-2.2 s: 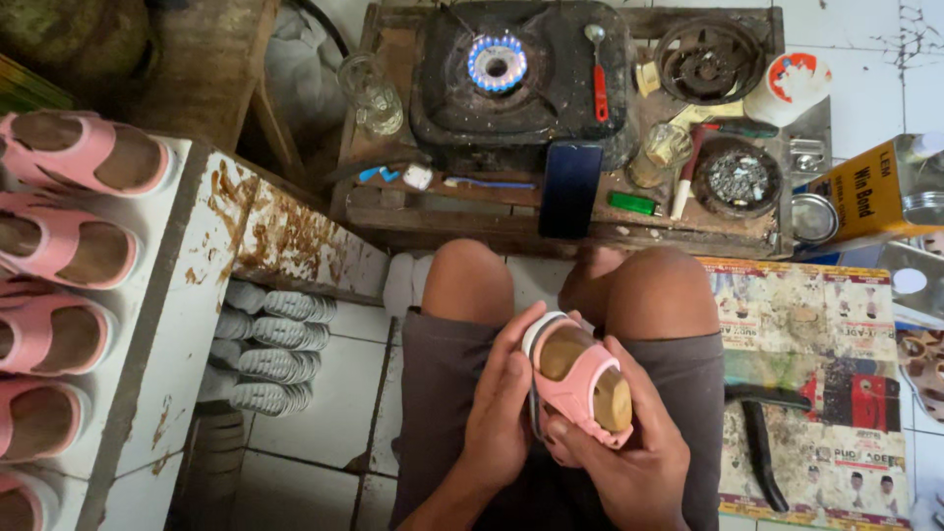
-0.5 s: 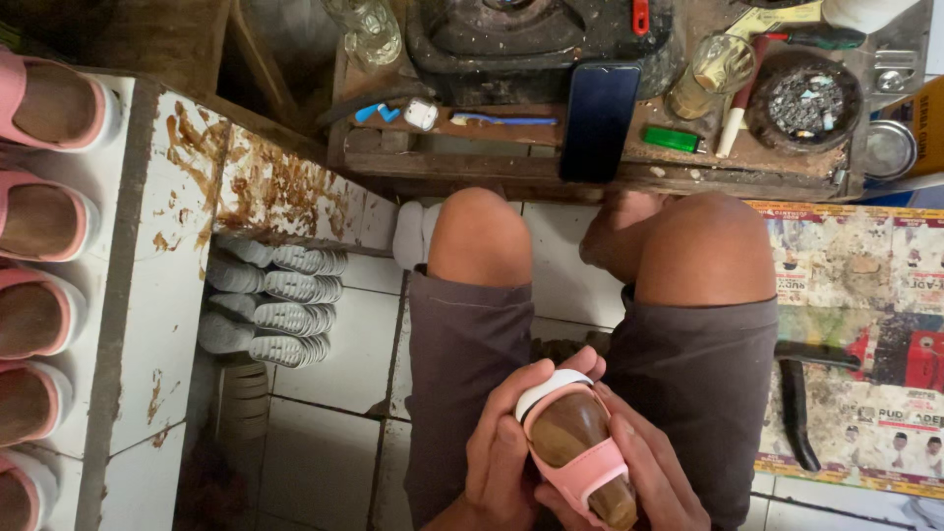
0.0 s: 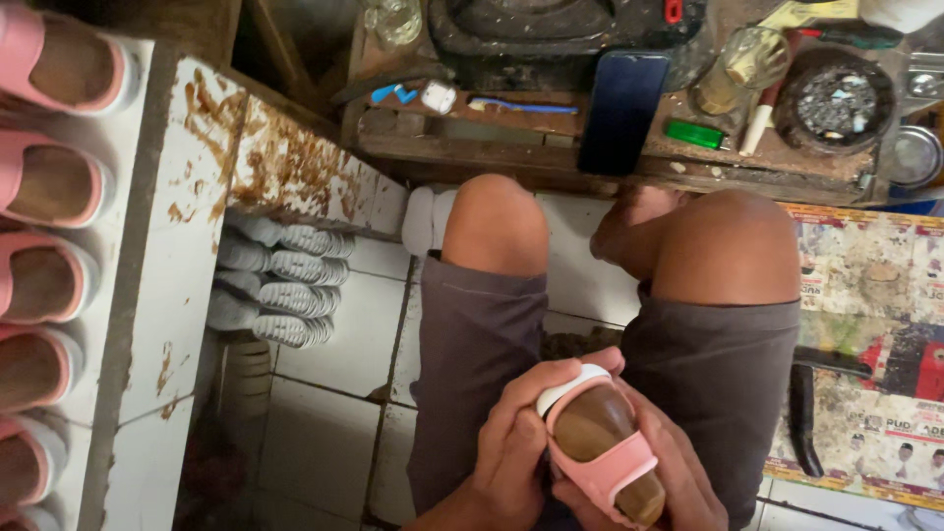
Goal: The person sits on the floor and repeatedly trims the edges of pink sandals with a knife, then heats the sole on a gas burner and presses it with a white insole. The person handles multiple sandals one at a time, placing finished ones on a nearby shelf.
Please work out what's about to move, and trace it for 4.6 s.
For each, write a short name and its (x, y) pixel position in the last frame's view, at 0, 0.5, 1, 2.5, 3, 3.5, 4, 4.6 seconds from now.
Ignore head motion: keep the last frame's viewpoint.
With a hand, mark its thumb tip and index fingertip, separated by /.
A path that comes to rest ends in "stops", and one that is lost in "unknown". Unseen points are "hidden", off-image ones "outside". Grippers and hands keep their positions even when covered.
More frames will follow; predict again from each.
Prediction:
pink sandal with white sole on a wooden last: (602, 447) (604, 456) (617, 490) outside outside (581, 471) (657, 267) (688, 259)
left hand: (528, 408)/(573, 367) (525, 428)/(566, 375) (569, 428)/(613, 408) (564, 483)/(597, 477) (563, 494)/(596, 497) (583, 454)/(583, 384) (683, 300)/(656, 182) (700, 280)/(699, 203)
right hand: (556, 476)/(648, 406) (565, 470)/(612, 389) (646, 528)/(638, 505) outside/(666, 484) outside/(672, 494) outside/(582, 457) (636, 360)/(706, 300) (703, 290)/(750, 250)

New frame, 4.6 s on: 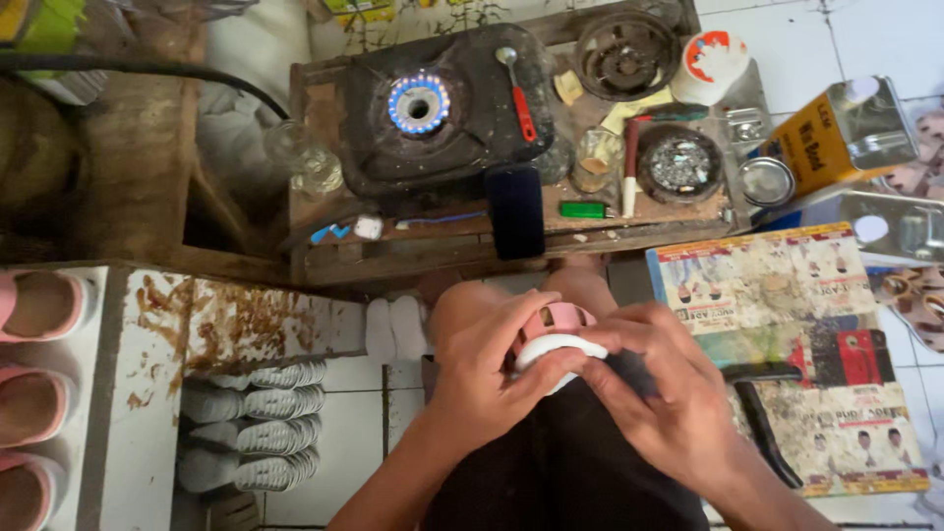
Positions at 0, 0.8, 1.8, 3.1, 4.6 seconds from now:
pink sandal with white sole on a wooden last: (558, 342) (568, 458) (563, 525) (630, 509) (553, 462)
black cobbler's hammer: (749, 401) (749, 401) (749, 401) (749, 401) (741, 481)
left hand: (573, 356)/(553, 297) (498, 463)/(519, 382) outside/(570, 474) (569, 462)/(593, 445) (544, 465)/(565, 419)
right hand: (578, 364)/(593, 328) outside/(574, 451) (608, 511)/(608, 473) outside/(645, 428) (653, 493)/(627, 460)

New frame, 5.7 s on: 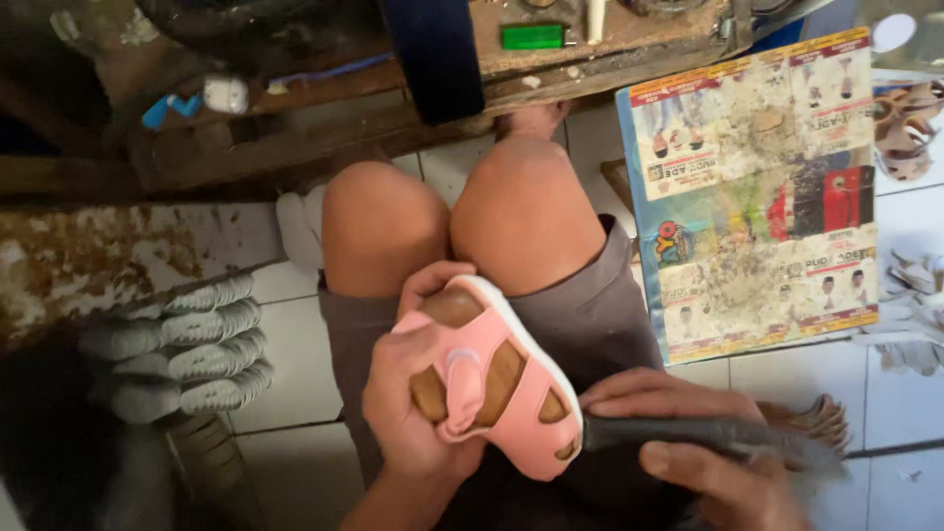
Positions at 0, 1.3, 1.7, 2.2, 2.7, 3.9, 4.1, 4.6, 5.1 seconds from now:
pink sandal with white sole on a wooden last: (490, 379) (550, 418) (521, 394) (518, 397) (512, 398) (508, 391) (508, 393) (510, 388) (512, 387)
black cobbler's hammer: (715, 445) (699, 322) (679, 315) (714, 414) (719, 435) (707, 426) (708, 428) (702, 385) (711, 362)
left hand: (423, 338)/(463, 279) (573, 463)/(540, 392) (541, 426)/(543, 367) (493, 377)/(535, 337) (481, 351)/(513, 330) (492, 360)/(514, 326) (496, 362)/(518, 324) (510, 369)/(526, 319) (513, 364)/(525, 313)
right hand: (646, 461)/(596, 411) (648, 395)/(598, 386) (642, 377)/(585, 358) (642, 450)/(605, 409) (671, 465)/(619, 430) (636, 460)/(601, 416) (634, 454)/(609, 410) (630, 419)/(595, 375) (632, 396)/(597, 360)

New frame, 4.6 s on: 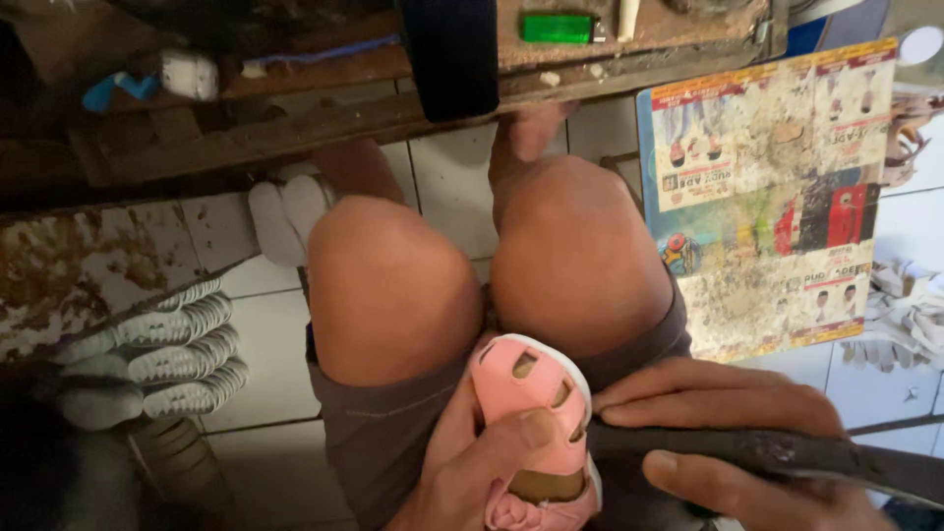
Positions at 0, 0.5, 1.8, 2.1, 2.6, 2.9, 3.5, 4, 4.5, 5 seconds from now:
pink sandal with white sole on a wooden last: (537, 435) (538, 433) (572, 434) (586, 433) (471, 476) (495, 367) (499, 359) (481, 358) (492, 389) (519, 426)
black cobbler's hammer: (760, 454) (780, 439) (837, 391) (836, 368) (781, 417) (764, 524) outside (772, 496) (768, 447) (793, 440)
left hand: (541, 420)/(548, 352) (544, 412)/(547, 345) (598, 492)/(570, 387) (623, 462)/(576, 378) outside/(376, 319) (499, 348)/(455, 313) (503, 324)/(453, 300) (527, 366)/(391, 283) (543, 395)/(414, 293) (560, 431)/(455, 292)
right hand: (664, 470)/(624, 417) (672, 452)/(629, 404) (720, 450)/(650, 411) (698, 443)/(645, 413) (778, 386)/(682, 334) (718, 456)/(647, 380) (675, 466)/(644, 404) (667, 462)/(629, 398) (676, 455)/(622, 413) (711, 469)/(648, 419)

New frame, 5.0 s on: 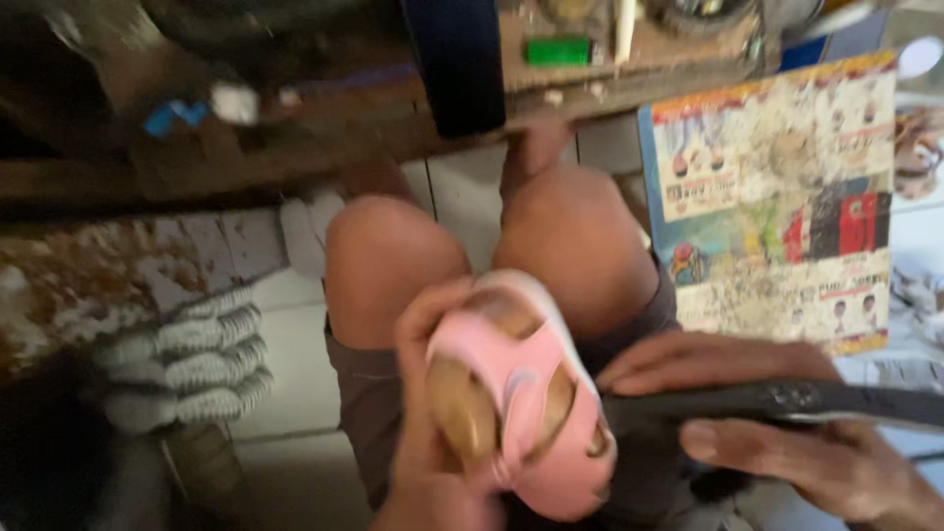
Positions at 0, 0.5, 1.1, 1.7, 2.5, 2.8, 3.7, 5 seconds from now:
pink sandal with white sole on a wooden last: (519, 395) (505, 402) (504, 401) (518, 414) (604, 415) (633, 360) outside (686, 360)
black cobbler's hammer: (774, 409) (750, 431) (749, 420) (756, 424) (734, 257) (728, 262) stops
left hand: (556, 399)/(463, 277) (488, 403)/(502, 317) (524, 395)/(539, 309) (543, 445)/(545, 354) (684, 529)/(608, 315) (723, 480)/(637, 262) outside/(705, 494) (717, 407)/(722, 303)
right hand: (706, 446)/(648, 404) (658, 445)/(623, 404) (648, 444)/(615, 403) (643, 435)/(610, 390) (706, 250)/(723, 222) (632, 437)/(716, 315) outside/(630, 391) (707, 361)/(724, 250)

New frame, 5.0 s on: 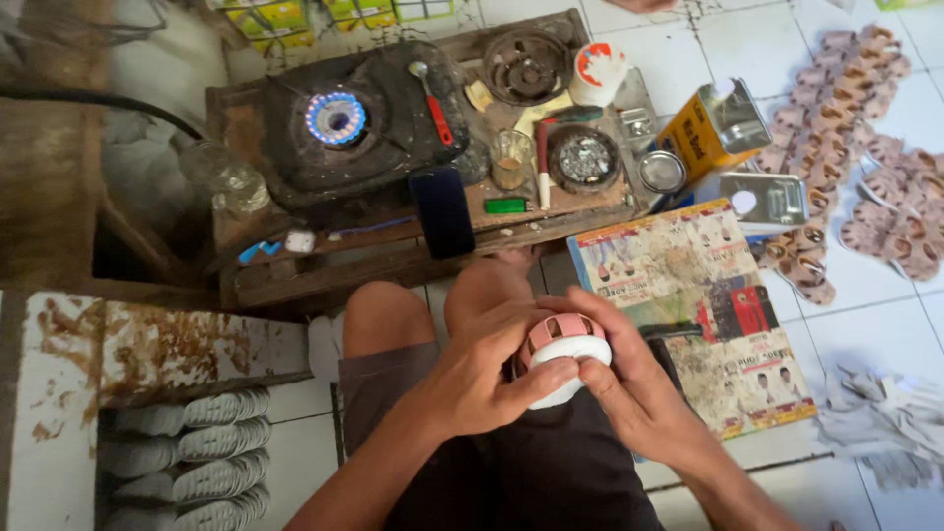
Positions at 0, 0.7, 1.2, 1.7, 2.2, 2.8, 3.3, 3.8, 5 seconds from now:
pink sandal with white sole on a wooden last: (562, 357) (482, 437) (492, 417) (524, 448) (519, 443) (758, 338) (753, 345) (786, 286) (500, 443)
left hand: (566, 365)/(567, 316) (460, 458)/(466, 358) (467, 430)/(451, 360) (548, 467)/(483, 405) (465, 406)/(500, 362) (539, 413)/(546, 388) (528, 401)/(538, 381) (602, 352)/(602, 336) (456, 466)/(523, 387)
right hand: (584, 367)/(578, 298) (546, 428)/(500, 372) (551, 441)/(523, 396) (546, 508)/(511, 412) (549, 466)/(496, 407) (788, 344)/(770, 341) (771, 366)/(819, 348) (787, 329)/(753, 294) (541, 396)/(502, 343)

